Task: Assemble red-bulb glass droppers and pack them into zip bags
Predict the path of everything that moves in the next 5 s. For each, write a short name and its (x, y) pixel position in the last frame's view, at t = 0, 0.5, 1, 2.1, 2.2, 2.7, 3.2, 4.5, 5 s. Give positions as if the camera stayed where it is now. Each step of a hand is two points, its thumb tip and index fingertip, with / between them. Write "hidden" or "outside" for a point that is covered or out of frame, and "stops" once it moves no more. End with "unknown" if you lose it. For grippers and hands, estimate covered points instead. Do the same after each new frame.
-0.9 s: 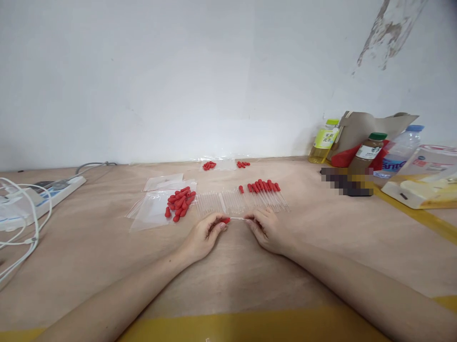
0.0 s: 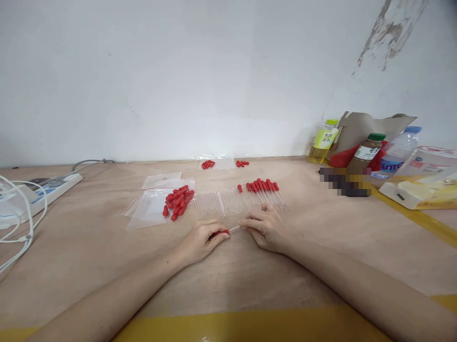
red rubber bulb: (224, 232) (222, 236) (226, 223) hidden hidden hidden hidden hidden hidden
red rubber bulb: hidden hidden hidden hidden hidden hidden hidden (222, 214) (224, 224)
clear glass dropper tube: hidden hidden hidden hidden hidden hidden (248, 187) (237, 212) (237, 220)
left hand: (229, 233)/(231, 237) (228, 238)/(230, 239) (223, 226)/(226, 212) (222, 228)/(213, 234) (217, 220)/(211, 223) (184, 197)/(178, 197) (181, 199)/(175, 205) (221, 218)/(224, 214) (227, 225)/(230, 226)
right hand: (248, 225)/(240, 227) (239, 230)/(243, 241) (244, 229)/(249, 237) (241, 195)/(242, 196) (241, 196)/(243, 198) (240, 194)/(243, 199) (256, 194)/(250, 190) (246, 213)/(240, 214) (244, 219)/(238, 221)

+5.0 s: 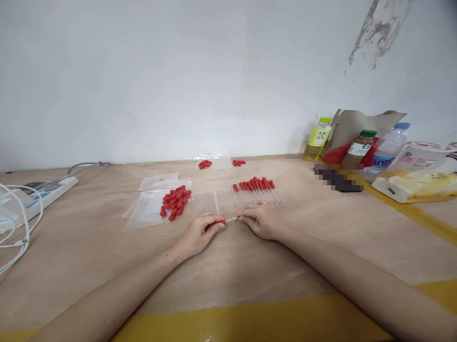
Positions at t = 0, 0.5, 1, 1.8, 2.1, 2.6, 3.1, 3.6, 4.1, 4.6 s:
red rubber bulb: (221, 222) (219, 224) (219, 231) (249, 185) hidden hidden hidden hidden hidden hidden
clear glass dropper tube: (233, 219) (234, 224) (233, 230) hidden hidden hidden hidden hidden hidden hidden
red rubber bulb: hidden hidden hidden hidden hidden hidden hidden hidden (207, 210) (220, 223)
clear glass dropper tube: hidden hidden hidden hidden hidden hidden hidden (247, 191) (252, 198) (238, 213)
left hand: (224, 223)/(227, 225) (226, 227)/(226, 229) (227, 232)/(229, 234) (220, 226)/(221, 223) (220, 226)/(222, 224) (220, 225)/(221, 224) (221, 223)/(221, 221) (185, 201)/(176, 205) (202, 213)/(199, 215) (222, 223)/(224, 225)
right hand: (240, 217)/(235, 219) (241, 222)/(241, 230) (237, 227)/(238, 239) (247, 192)/(254, 198) (247, 188)/(250, 192) (243, 189)/(249, 192) (237, 195)/(240, 199) (249, 194)/(245, 186) (256, 204)/(249, 199) (245, 214)/(244, 218)

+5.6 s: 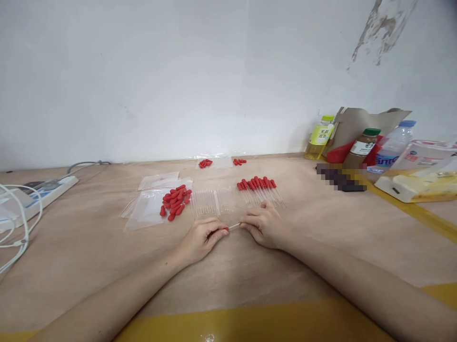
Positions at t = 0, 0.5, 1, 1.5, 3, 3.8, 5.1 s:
red rubber bulb: (224, 229) (220, 234) (223, 226) (257, 187) hidden hidden hidden
red rubber bulb: hidden hidden hidden hidden hidden (172, 199) (227, 226)
clear glass dropper tube: hidden hidden hidden hidden hidden (253, 196) (239, 224)
left hand: (227, 230)/(230, 233) (228, 235)/(229, 237) (225, 229)/(229, 223) (225, 232)/(212, 239) (176, 199)/(172, 201) (182, 197)/(179, 198) (229, 229)/(231, 230)
right hand: (243, 224)/(242, 228) (239, 230)/(243, 241) (235, 231)/(238, 238) (253, 193)/(259, 203) (235, 195)/(235, 195) (261, 204)/(253, 199) (247, 226)/(239, 225)

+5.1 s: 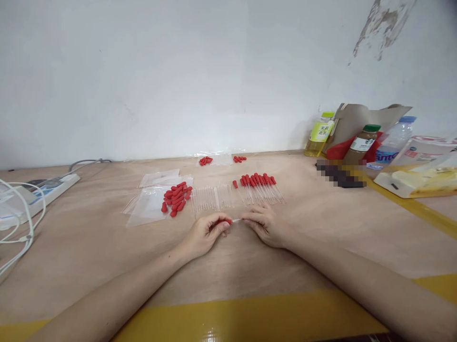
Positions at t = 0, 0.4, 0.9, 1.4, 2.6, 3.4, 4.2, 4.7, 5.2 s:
red rubber bulb: (227, 221) (229, 227) (225, 234) (228, 221) hidden hidden hidden hidden hidden
clear glass dropper tube: (239, 219) (239, 223) (238, 232) (243, 224) hidden hidden hidden hidden hidden
clear glass dropper tube: hidden hidden hidden hidden hidden (251, 185) (241, 214) (238, 220) (238, 223)
left hand: (229, 224)/(232, 225) (231, 230)/(236, 231) (232, 236)/(235, 238) (226, 226)/(230, 215) (208, 217)/(221, 210) (174, 202)/(167, 210) (226, 219)/(229, 218) (228, 221)/(231, 220) (230, 227)/(233, 228)
right hand: (247, 221)/(239, 221) (251, 219)/(241, 222) (244, 232)/(242, 238) (247, 222)/(246, 227) (235, 191)/(237, 188) (256, 192)/(252, 192) (247, 217)/(243, 218) (244, 222)/(237, 223) (244, 223)/(240, 224)

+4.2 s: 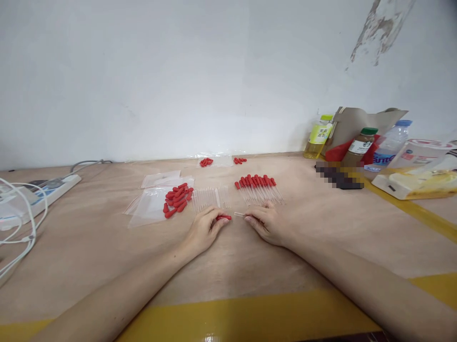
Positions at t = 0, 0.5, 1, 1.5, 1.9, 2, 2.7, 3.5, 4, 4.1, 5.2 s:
red rubber bulb: (225, 218) (227, 219) (228, 225) (226, 227) (227, 222) (224, 220) (260, 182) hidden hidden hidden hidden
clear glass dropper tube: (242, 215) (239, 220) (239, 223) (238, 227) (237, 223) (235, 221) (266, 192) hidden hidden hidden hidden
red rubber bulb: hidden hidden hidden hidden hidden hidden hidden hidden (174, 202) (173, 203) (223, 222)
left hand: (228, 219)/(230, 219) (229, 221)/(233, 220) (232, 227)/(235, 228) (232, 229)/(234, 230) (229, 226)/(232, 225) (227, 223)/(231, 220) (223, 222)/(225, 219) (223, 225)/(221, 227) (185, 200)/(179, 202) (184, 202)/(177, 205) (226, 221)/(228, 222)
right hand: (248, 218)/(244, 219) (245, 223)/(238, 224) (245, 224)/(242, 225) (242, 227)/(237, 230) (238, 224)/(238, 230) (241, 224)/(242, 229) (258, 188)/(257, 184) (255, 191)/(254, 190) (228, 198)/(231, 187) (228, 198)/(230, 187) (248, 218)/(241, 217)

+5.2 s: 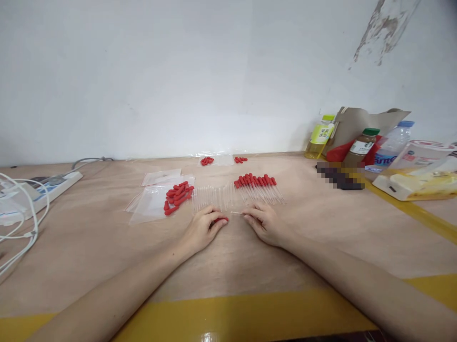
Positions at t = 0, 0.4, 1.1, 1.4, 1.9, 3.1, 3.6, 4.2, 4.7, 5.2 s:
red rubber bulb: (224, 220) (223, 217) (225, 225) (225, 229) (226, 222) hidden hidden hidden hidden hidden
clear glass dropper tube: (239, 213) (237, 217) (237, 224) (237, 229) (235, 223) hidden hidden hidden hidden hidden
clear glass dropper tube: hidden hidden hidden hidden hidden hidden hidden (252, 182) (246, 212) (242, 217)
left hand: (226, 220)/(229, 221) (226, 219)/(229, 219) (229, 228)/(232, 229) (231, 233)/(233, 233) (230, 226)/(232, 225) (219, 216)/(219, 216) (186, 196)/(180, 198) (183, 199)/(180, 201) (229, 223)/(234, 216) (228, 221)/(233, 218)
right hand: (248, 217)/(241, 215) (246, 220)/(239, 219) (245, 225)/(241, 228) (243, 228)/(241, 234) (238, 226)/(238, 231) (251, 187)/(252, 187) (235, 192)/(237, 190) (251, 186)/(253, 192) (252, 215)/(247, 214) (249, 221)/(245, 222)

